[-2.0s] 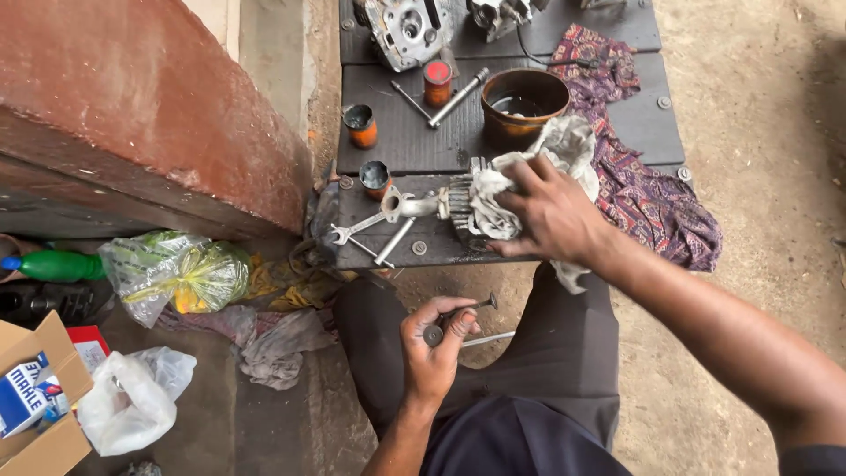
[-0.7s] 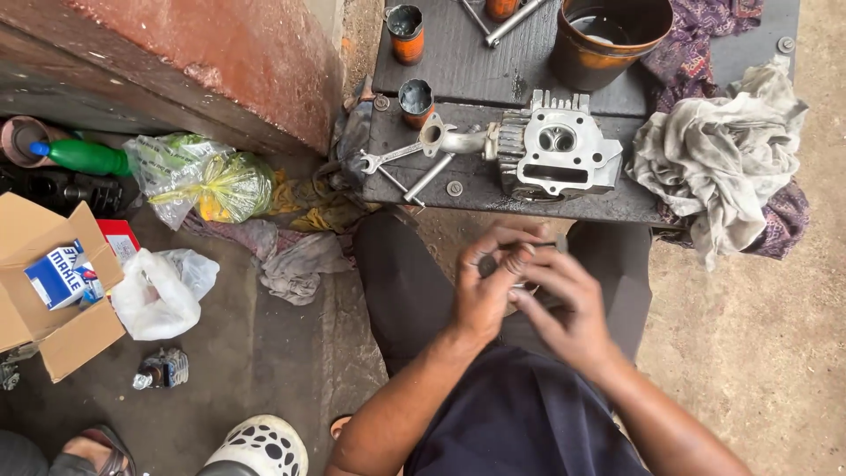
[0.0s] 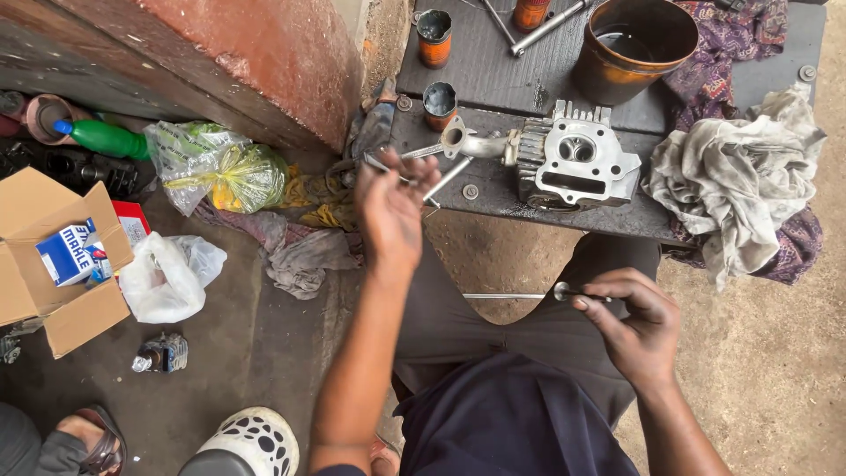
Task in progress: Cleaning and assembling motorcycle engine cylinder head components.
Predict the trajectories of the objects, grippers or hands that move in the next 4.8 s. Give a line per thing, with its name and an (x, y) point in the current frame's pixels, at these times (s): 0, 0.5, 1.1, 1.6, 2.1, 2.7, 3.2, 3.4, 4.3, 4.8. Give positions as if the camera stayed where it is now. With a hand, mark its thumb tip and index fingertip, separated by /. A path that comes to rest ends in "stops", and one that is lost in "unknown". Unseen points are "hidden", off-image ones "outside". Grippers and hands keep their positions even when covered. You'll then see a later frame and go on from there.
steel engine valve: (579, 294) (589, 302) (571, 307) (561, 310) (558, 311) (591, 296) (633, 262) (624, 253) (626, 253) (633, 264)
steel engine valve: (385, 168) (393, 90) hidden hidden hidden hidden (532, 263) (535, 273) hidden hidden
small orange can of grinding paste: (440, 104) (440, 104) (424, 119) (420, 127) (415, 126) (419, 105) (450, 99) stops
left hand: (397, 168)/(394, 150) (406, 101)/(401, 68) (430, 138)/(424, 114) (427, 154)/(422, 141) (424, 153)/(415, 145) (423, 121)/(404, 97) (544, 295)/(567, 215) (548, 310)/(573, 238) (555, 306)/(584, 248) (554, 304)/(592, 251)
right hand: (575, 302)/(585, 295) (591, 309)/(602, 303) (571, 315)/(583, 309) (562, 319)/(572, 313) (557, 320)/(568, 313) (597, 301)/(615, 281) (661, 270)/(684, 245) (647, 260)/(671, 237) (644, 271)/(667, 262) (641, 275)/(681, 268)

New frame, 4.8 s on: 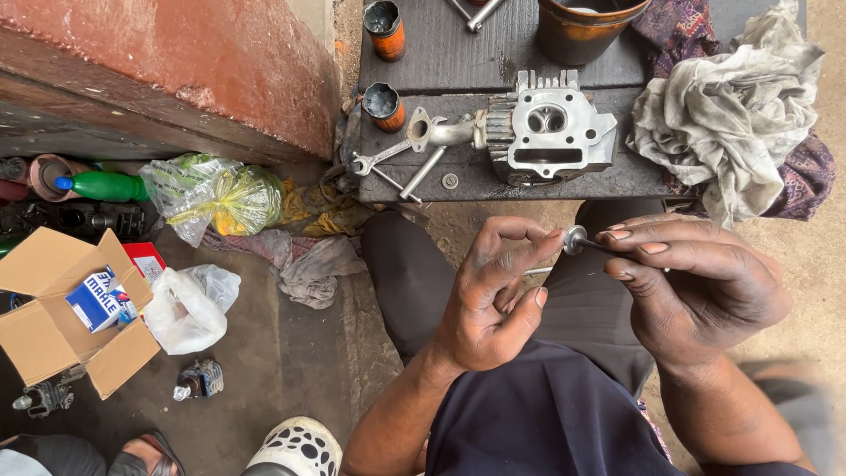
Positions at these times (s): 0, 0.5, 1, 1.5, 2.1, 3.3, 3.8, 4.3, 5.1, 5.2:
steel engine valve: (603, 246) (614, 257) (618, 261) (615, 268) (611, 271) hidden outside outside outside outside
left hand: (535, 294)/(560, 237) (536, 289)/(568, 248) (537, 289)/(573, 251) (537, 290)/(568, 253) (535, 288)/(567, 253) (496, 281)/(499, 232) (467, 289)/(460, 244) (464, 281)/(459, 235) stops
right hand: (612, 257)/(652, 245) (620, 263)/(665, 248) (629, 271)/(677, 253) (626, 278)/(668, 262) (631, 285)/(665, 266) (734, 49)/(749, 34) outside unknown

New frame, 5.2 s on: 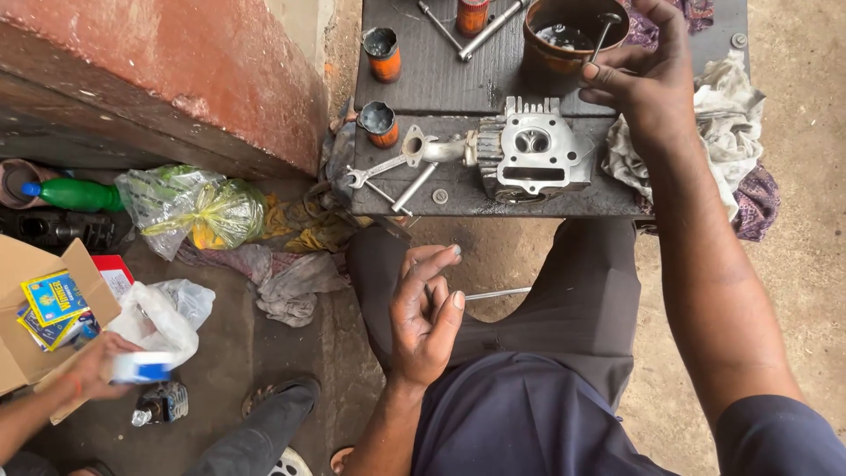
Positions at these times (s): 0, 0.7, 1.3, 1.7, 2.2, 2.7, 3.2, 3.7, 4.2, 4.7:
steel engine valve: (601, 37) (535, 126) (528, 142) (528, 144) (527, 145) (526, 135) stops
steel engine valve: hidden hidden hidden hidden hidden (486, 265) (524, 260) (558, 257) (563, 255) (567, 263)
left hand: (459, 295)/(458, 252) (467, 295)/(468, 253) (466, 292)/(467, 252) (480, 289)/(483, 248) (490, 288)/(492, 242) (453, 300)/(434, 193) (446, 298)/(484, 203) (410, 301)/(520, 248) (492, 361)/(524, 255) (526, 381)/(527, 259)
right hand: (591, 67)/(634, 10) (531, 131)/(548, 113) (527, 180)/(555, 139) (520, 197)/(546, 139) (518, 197)/(525, 152) (482, 278)/(493, 251) (523, 269)/(527, 257) (591, 259)/(597, 245) (582, 259)/(595, 249) (586, 278)/(607, 256)

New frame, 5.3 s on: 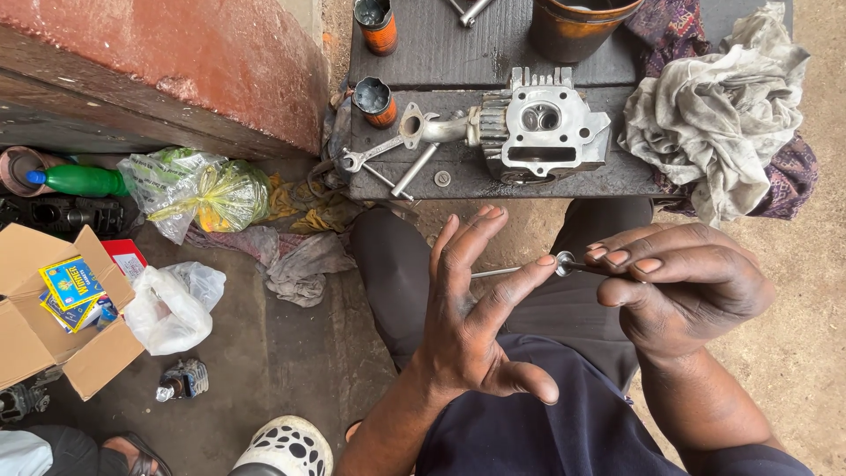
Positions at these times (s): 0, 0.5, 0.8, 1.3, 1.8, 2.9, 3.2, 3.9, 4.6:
steel engine valve: (590, 268) (601, 276) (604, 276) (605, 276) (606, 274) (601, 279) (601, 276) (595, 282) (595, 282)
left hand: (546, 403)/(544, 262) (560, 408)/(553, 268) (565, 408)/(555, 270) (576, 399)/(558, 268) (580, 387)/(560, 270) (520, 368)/(559, 267) (551, 352)/(556, 264) (433, 326)/(550, 283) (436, 330)/(552, 271)
right hand: (609, 293)/(644, 265) (617, 301)/(657, 270) (618, 301)/(661, 269) (611, 290)/(662, 265) (610, 282)/(660, 261) (626, 286)/(661, 267) (634, 286)/(661, 267) (642, 294)/(660, 276) (644, 297)/(665, 281)

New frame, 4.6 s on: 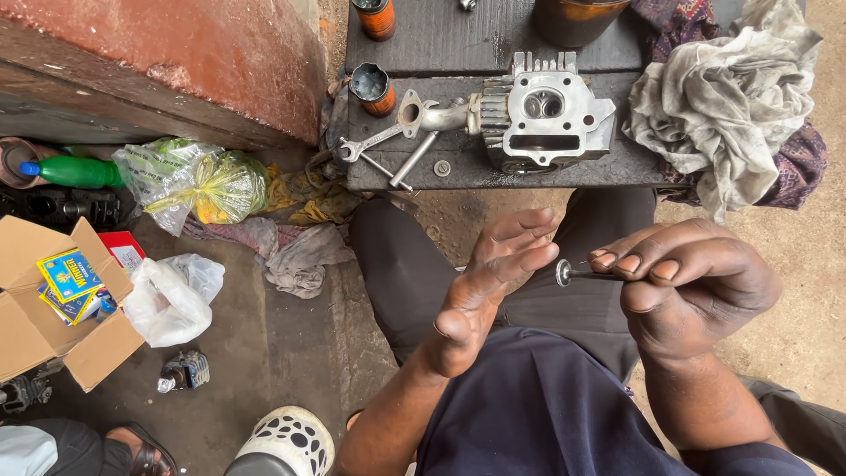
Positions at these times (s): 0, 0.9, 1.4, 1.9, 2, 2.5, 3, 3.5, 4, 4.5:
steel engine valve: (592, 275) (580, 16) outside outside outside outside (541, 89) (532, 102) (537, 104) (537, 108)
left hand: (432, 325)/(550, 264) (420, 348)/(474, 300) (434, 334)/(474, 297) (464, 329)/(490, 292) (468, 326)/(489, 288) (485, 322)/(500, 282) stops
right hand: (642, 289)/(663, 273) outside outside outside outside (612, 14)/outside (543, 90)/(560, 59) (535, 111)/(542, 88) (542, 127)/(543, 93) (531, 176)/(550, 106)

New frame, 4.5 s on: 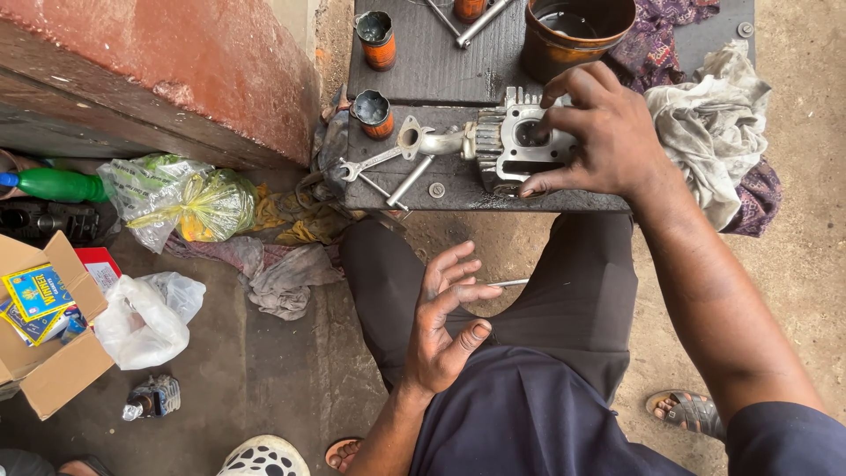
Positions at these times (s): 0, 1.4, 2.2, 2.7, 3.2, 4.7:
dirty white rag: (711, 130) (683, 257) (523, 269) (718, 231) (705, 102) (702, 131)
open-ended spanner: (370, 161) (370, 161) (370, 161) (370, 161) (370, 161) (405, 152)
left hand: (488, 331)/(498, 294) (655, 318)/(651, 277) (486, 216)/(509, 209) (632, 354)/(637, 299) (419, 154)/(429, 117) (388, 168)/(385, 155)
right hand: (526, 196)/(546, 131) (628, 253)/(619, 235) (548, 311)/(565, 234) (735, 216)/(722, 197) (669, 136)/(702, 108) (667, 160)/(706, 140)

